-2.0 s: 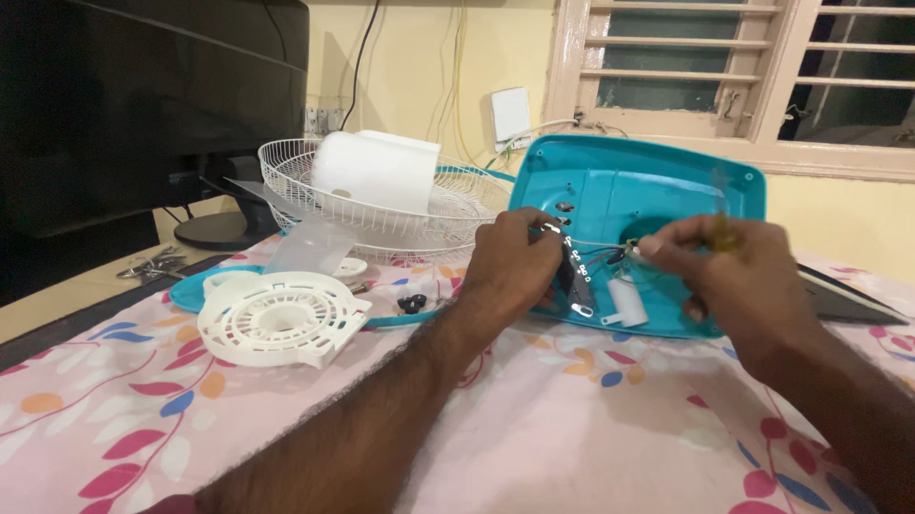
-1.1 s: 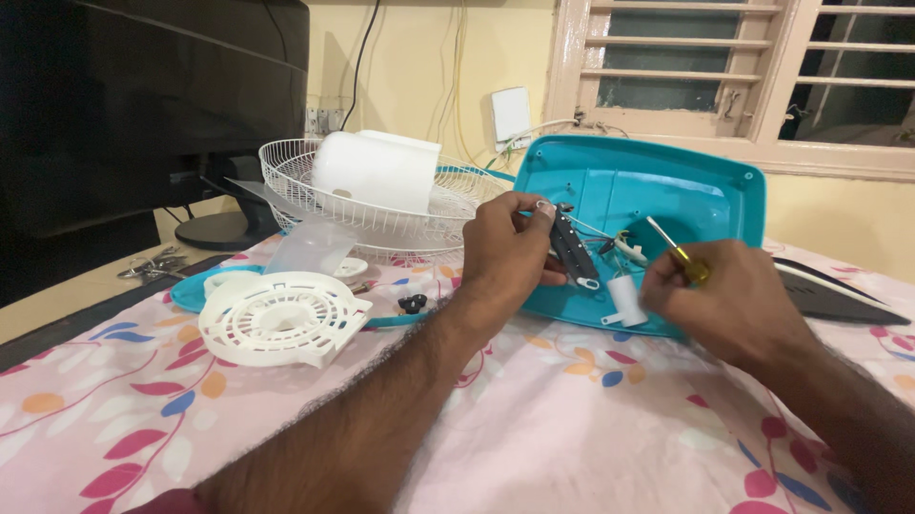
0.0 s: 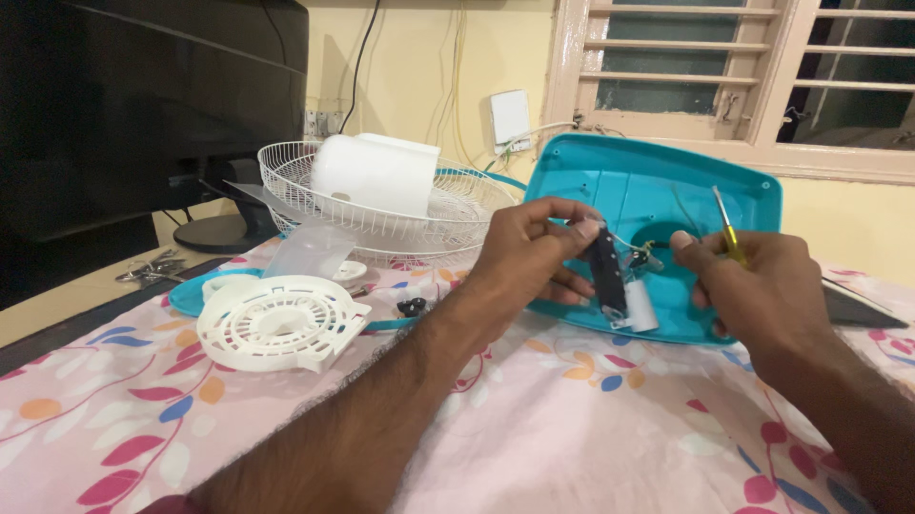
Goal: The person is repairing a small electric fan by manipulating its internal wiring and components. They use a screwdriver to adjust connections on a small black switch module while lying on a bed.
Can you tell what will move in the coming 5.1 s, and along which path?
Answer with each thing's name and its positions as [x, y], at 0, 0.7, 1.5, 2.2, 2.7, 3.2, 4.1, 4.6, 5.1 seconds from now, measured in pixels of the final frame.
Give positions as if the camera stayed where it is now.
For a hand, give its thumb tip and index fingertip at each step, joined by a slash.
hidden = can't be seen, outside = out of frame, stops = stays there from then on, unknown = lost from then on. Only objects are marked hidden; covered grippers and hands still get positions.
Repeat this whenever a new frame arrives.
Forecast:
black switch module: [606, 271] [629, 303] [589, 265] [587, 257] [583, 283] [604, 315] stops
yellow-handled screwdriver: [731, 238] [737, 242] [740, 236] [729, 232] [680, 259] [686, 250] [688, 246] [670, 256] [676, 255]
thin fan wires: [661, 244] [659, 265] [646, 253] [633, 250] [606, 273] [619, 269] stops
left hand: [592, 226]/[597, 226] [635, 271]/[641, 262] [567, 220]/[575, 227] [554, 219]/[568, 230] [560, 251]/[555, 252] [617, 287]/[599, 275] [611, 270]/[607, 273] [607, 278]/[600, 273] [626, 278]/[604, 297]
right hand: [676, 246]/[684, 269] [682, 260]/[671, 279] [681, 253]/[674, 256] [689, 249]/[640, 220] [621, 279]/[618, 283] [626, 259]/[626, 271] [627, 256]/[627, 269] [617, 266]/[622, 291] [617, 280]/[620, 284]

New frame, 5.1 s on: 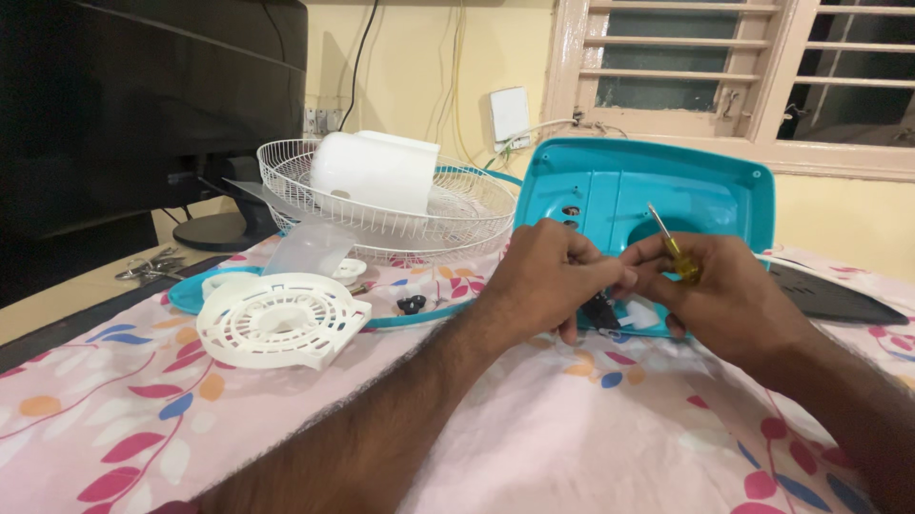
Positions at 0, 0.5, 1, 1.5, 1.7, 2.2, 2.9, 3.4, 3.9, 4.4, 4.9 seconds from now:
yellow-handled screwdriver: [676, 253] [702, 247] [702, 243] [687, 253] [685, 259] [681, 264] [704, 242] [696, 246] [695, 248] [689, 255] [692, 262]
left hand: [627, 275]/[604, 295] [619, 247]/[611, 262] [611, 271]/[608, 254] [616, 278]/[605, 270] [620, 287]/[606, 273] [615, 286]/[603, 285] [609, 255]/[607, 270] [615, 266]/[608, 258] [619, 257]/[618, 257] [619, 262]/[609, 269] [597, 284]/[573, 305]
right hand: [617, 278]/[620, 281] [632, 270]/[633, 273] [637, 270]/[633, 267] [623, 276]/[630, 279] [623, 282]/[621, 278] [626, 295]/[628, 281] [630, 269]/[636, 267] [634, 275]/[632, 268] [636, 285]/[634, 266] [625, 278]/[631, 272] [630, 290]/[640, 278]

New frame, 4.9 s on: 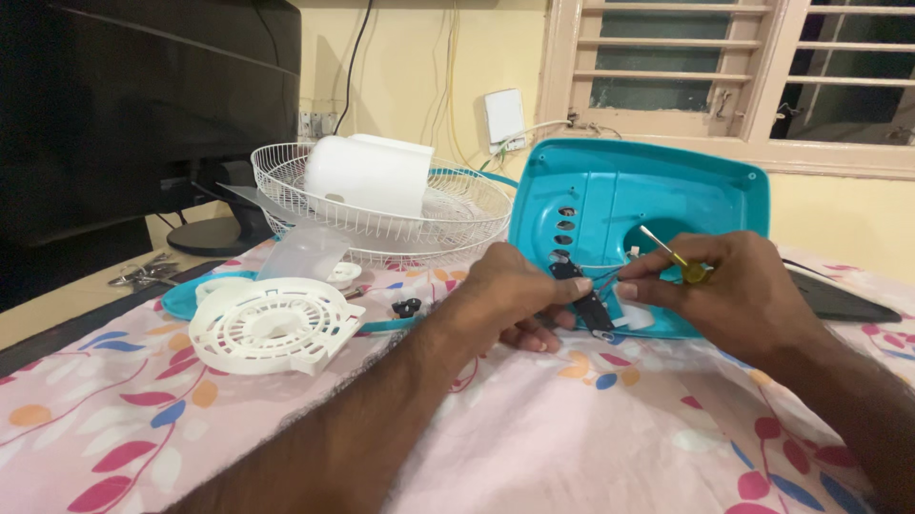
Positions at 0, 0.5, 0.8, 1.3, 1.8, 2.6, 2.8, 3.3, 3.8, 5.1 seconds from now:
black switch module: [583, 298] [582, 282] [584, 286] [586, 281] [587, 282] [588, 285] [588, 284] [592, 285] [590, 281] [585, 275]
left hand: [588, 287]/[565, 309] [576, 262]/[572, 290] [573, 260]/[574, 293] [577, 258]/[582, 294] [579, 258]/[584, 294] [579, 258]/[584, 295] [580, 259]/[585, 296] [585, 261]/[589, 297] [596, 272]/[591, 298] [590, 272]/[591, 293]

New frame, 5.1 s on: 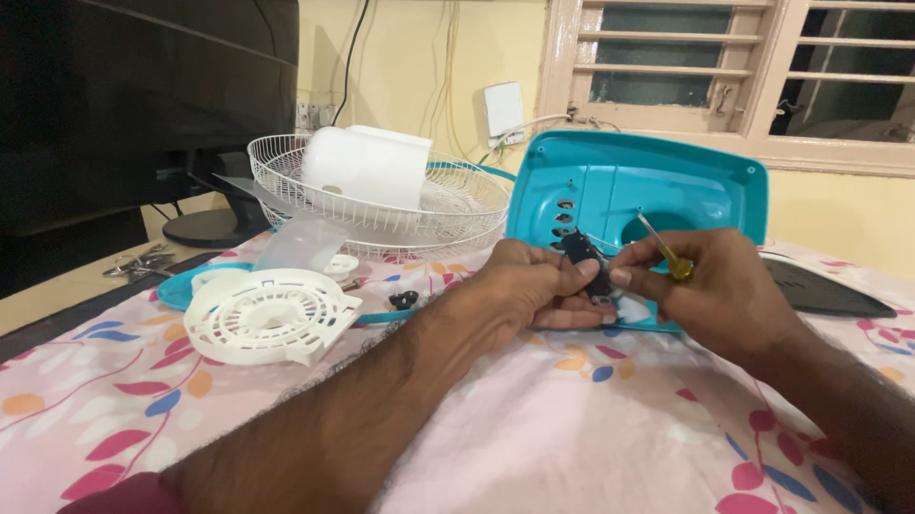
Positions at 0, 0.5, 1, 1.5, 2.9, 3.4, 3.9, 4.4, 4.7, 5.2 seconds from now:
yellow-handled screwdriver: [672, 258] [658, 255] [675, 243] [675, 244] [679, 238] [666, 245] [681, 244] [657, 234] [675, 241] [696, 239]
left hand: [592, 263]/[593, 284] [594, 262]/[589, 281] [590, 262]/[592, 280] [591, 261]/[586, 279] [591, 259]/[590, 273] [585, 256]/[561, 253] [589, 261]/[584, 264] [586, 257]/[579, 257] stops
right hand: [613, 277]/[622, 278] [606, 268]/[615, 281] [609, 270]/[608, 269] [609, 276]/[605, 273] [612, 269]/[610, 265] [607, 266]/[605, 271] [610, 263]/[636, 231] [613, 260]/[636, 216] [612, 259]/[638, 242] [612, 263]/[618, 256]

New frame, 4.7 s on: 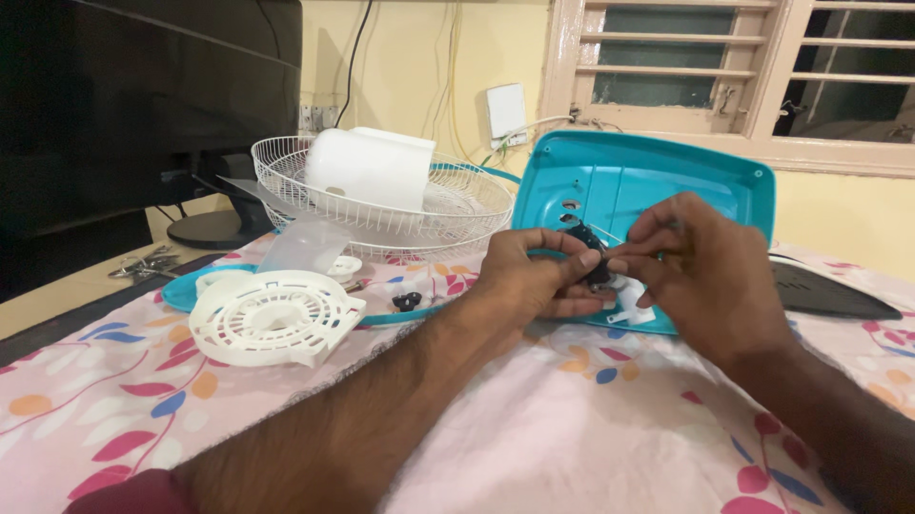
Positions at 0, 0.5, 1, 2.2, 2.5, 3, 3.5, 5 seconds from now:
yellow-handled screwdriver: [682, 243] [703, 241] [680, 248] [686, 234] [707, 239] [697, 239] [696, 241] [711, 244]
left hand: [591, 255]/[586, 257] [592, 254]/[584, 257] [591, 257]/[582, 257] [592, 259]/[577, 254] [596, 258]/[578, 252] [591, 253]/[572, 250] stops
right hand: [619, 261]/[644, 243] [619, 265]/[625, 258] [616, 270]/[619, 253] [620, 265]/[626, 283] [622, 265]/[625, 277] [625, 268]/[619, 269] [615, 256]/[627, 289] [628, 265]/[629, 278]

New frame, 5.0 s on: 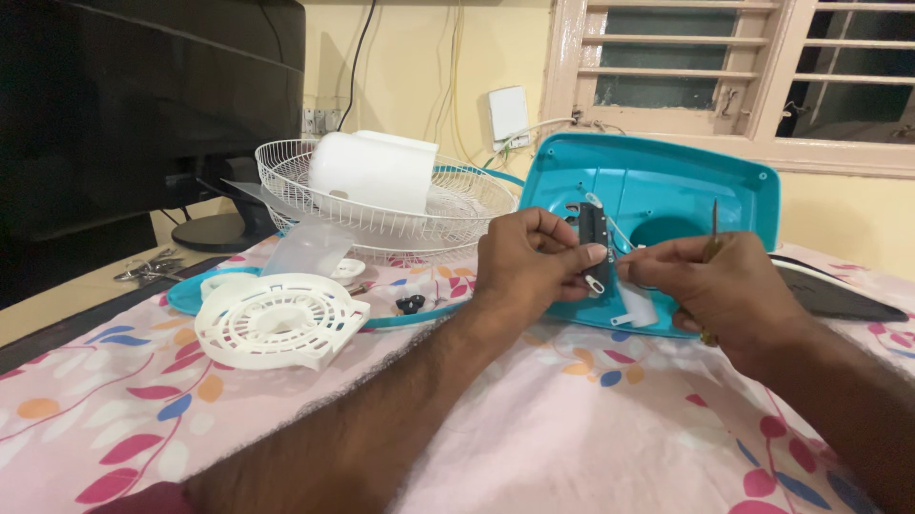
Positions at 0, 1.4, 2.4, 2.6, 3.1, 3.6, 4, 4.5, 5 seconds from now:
black switch module: [595, 244] [584, 259] hidden hidden hidden [594, 305] [592, 304] stops
yellow-handled screwdriver: [712, 244] [693, 246] [694, 249] [700, 247] [696, 253] [709, 246] [711, 246] [707, 237] [689, 230]
left hand: [599, 251]/[573, 244] [598, 265]/[594, 258] [622, 277]/[594, 280] [621, 273]/[598, 283] [631, 284]/[604, 293] [616, 249]/[615, 274] [622, 263]/[609, 275] [624, 274]/[610, 300] [602, 251]/[604, 259]
right hand: [629, 265]/[630, 278] [616, 270]/[620, 273] [627, 274]/[634, 266] stops

